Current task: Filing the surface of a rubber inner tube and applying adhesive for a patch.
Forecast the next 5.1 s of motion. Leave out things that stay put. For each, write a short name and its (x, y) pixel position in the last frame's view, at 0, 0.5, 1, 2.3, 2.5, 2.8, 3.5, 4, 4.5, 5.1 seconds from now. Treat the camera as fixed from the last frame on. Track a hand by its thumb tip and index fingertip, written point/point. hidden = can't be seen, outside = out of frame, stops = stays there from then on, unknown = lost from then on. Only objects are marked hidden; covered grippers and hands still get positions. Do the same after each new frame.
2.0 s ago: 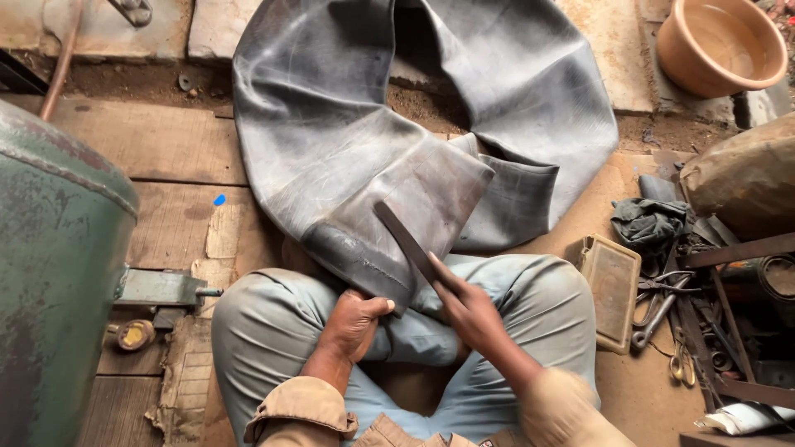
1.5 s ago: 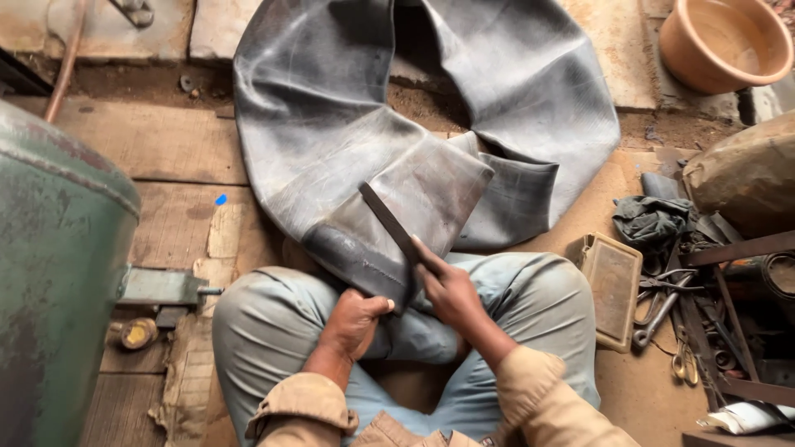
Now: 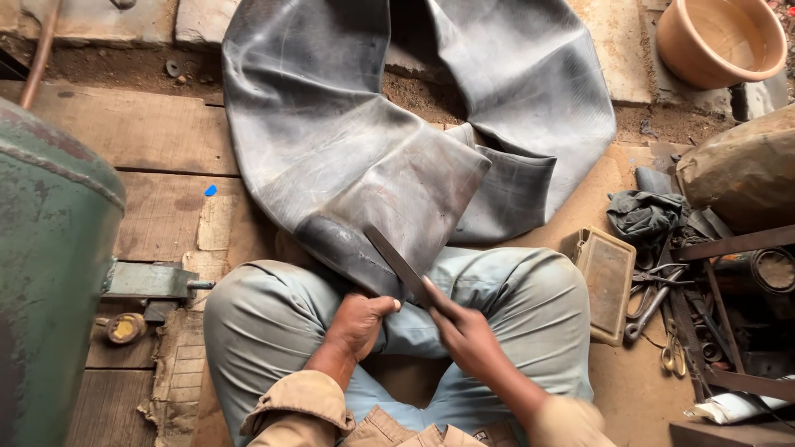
flat metal file: (402, 269) (421, 294) (418, 284) (413, 286) (385, 238) (416, 293) (402, 268) (414, 282) (402, 262) (427, 263)
left hand: (397, 303)/(401, 291) (394, 302)/(398, 293) (391, 306)/(397, 290) (393, 307)/(398, 296) (393, 308)/(397, 300) (393, 307)/(398, 301) (399, 312)/(404, 305) (397, 311)/(402, 302) (380, 304)/(385, 282) (360, 261)/(376, 275)
right hand: (435, 319)/(428, 286) (455, 343)/(445, 307) (455, 327)/(444, 293) (447, 337)/(439, 301) (415, 279)/(410, 247) (451, 341)/(443, 306) (426, 313)/(424, 277) (438, 331)/(435, 297) (434, 310)/(430, 278) (447, 314)/(447, 282)

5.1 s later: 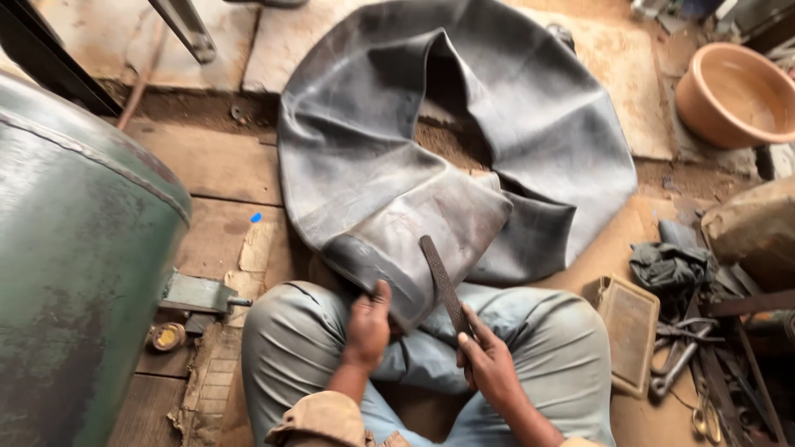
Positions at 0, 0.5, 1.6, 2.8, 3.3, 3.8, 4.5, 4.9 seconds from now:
flat metal file: (443, 287) (425, 285) (416, 285) (420, 317) (417, 286) (404, 265) (414, 318) (403, 258)
gray rubber inner tube: (405, 186) (397, 182) (389, 178) (391, 180) (392, 179) (389, 182) stops
left hand: (381, 282)/(395, 296) (354, 295)/(380, 290) (398, 331)/(404, 317) stops
right hand: (462, 337)/(463, 307) (445, 339)/(443, 306) (442, 335)/(438, 303) (449, 369)/(444, 332) (441, 337)/(437, 303) (423, 312)/(424, 280) (443, 372)/(438, 336) (420, 305)/(421, 273)

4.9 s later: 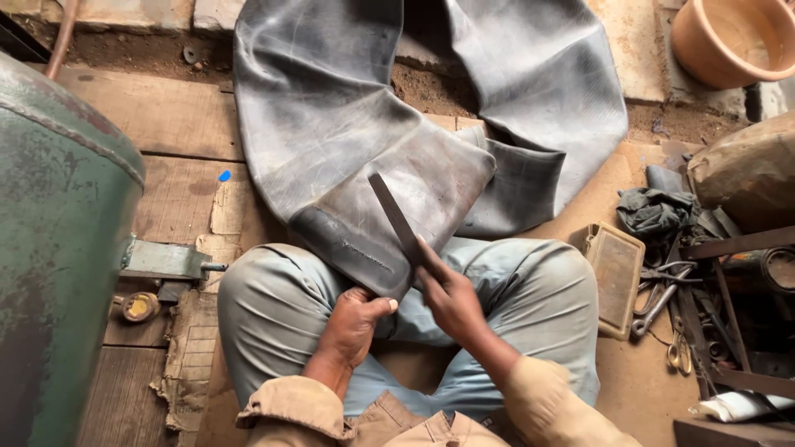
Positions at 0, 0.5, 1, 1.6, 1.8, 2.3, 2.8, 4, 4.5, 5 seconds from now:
flat metal file: (399, 222) (379, 224) (377, 250) (371, 253) (397, 237) (375, 233) (375, 247) (380, 235) (388, 225) (403, 274)
right hand: (418, 273)/(419, 238) (409, 277)/(406, 243) (411, 301)/(405, 265) (409, 303)/(401, 266) (427, 288)/(422, 252) (407, 286)/(403, 250) (410, 299)/(404, 262) (404, 289)/(403, 253) (407, 281)/(408, 243) (428, 331)/(427, 293)

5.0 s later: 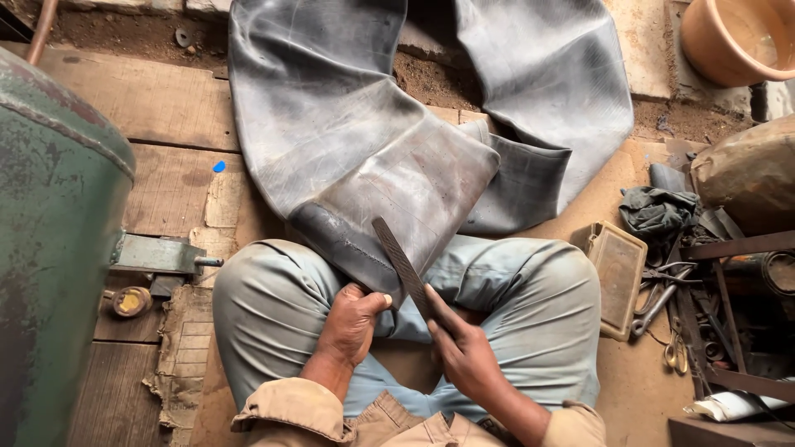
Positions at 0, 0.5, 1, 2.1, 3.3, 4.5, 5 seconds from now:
flat metal file: (404, 268) (404, 266) (400, 254) (396, 247) (392, 256) (395, 236) (401, 284)
right hand: (429, 325)/(427, 288) (434, 323)/(430, 285) (426, 310)/(424, 271) (421, 301)/(420, 261) (419, 312)/(416, 273) (409, 294)/(414, 256) (440, 336)/(431, 297)

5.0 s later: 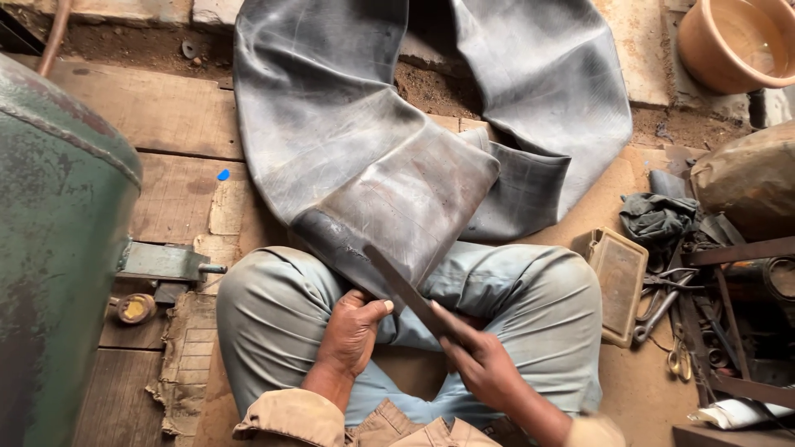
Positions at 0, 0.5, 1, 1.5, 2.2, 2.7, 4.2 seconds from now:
flat metal file: (404, 291) (392, 247) (363, 241) (383, 266) (375, 239) (393, 277) (392, 258)
left hand: (388, 304)/(394, 287) (390, 304)/(393, 290) (387, 301)/(390, 286) (382, 299)/(385, 282) (383, 299)/(391, 284) (384, 301)/(390, 287) (374, 301)/(377, 284)
right hand: (442, 343)/(433, 304) (421, 295)/(416, 257) (402, 291)/(394, 254) (420, 315)/(410, 276) (409, 295)/(403, 256) (431, 325)/(420, 285) (434, 309)/(423, 268)

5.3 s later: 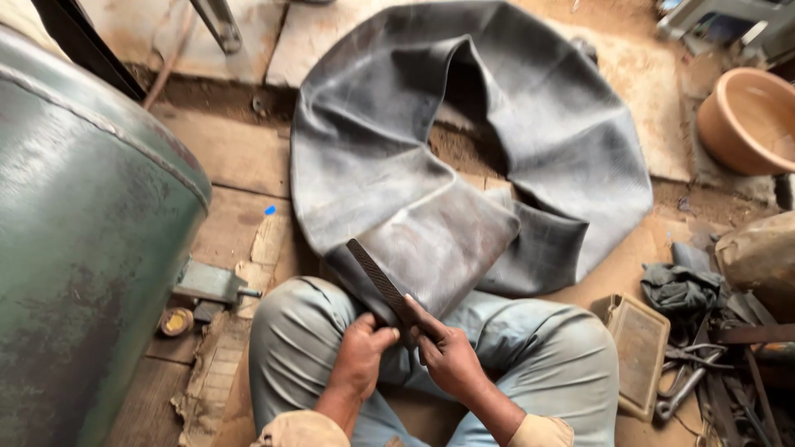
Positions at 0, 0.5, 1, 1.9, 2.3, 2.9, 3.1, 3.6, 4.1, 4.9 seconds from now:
flat metal file: (381, 283) (421, 275) (425, 271) (425, 328) (377, 258) (390, 252) (422, 320) (415, 274) (377, 250) (420, 306)
left hand: (396, 331)/(401, 319) (372, 312)/(378, 297) (378, 309)/(389, 296) (382, 307)/(387, 290) (381, 311)/(386, 299) (381, 310)/(383, 301) (382, 309)/(383, 298) (386, 313)/(389, 292) (387, 317)/(392, 302) (388, 314)/(390, 306)
right hand: (414, 333)/(407, 296) (440, 324)/(441, 293) (444, 317)/(449, 287) (463, 383)/(456, 348) (406, 310)/(402, 276) (419, 307)/(415, 272) (457, 370)/(448, 333) (444, 326)/(441, 290) (407, 299)/(404, 265) (457, 357)/(449, 320)

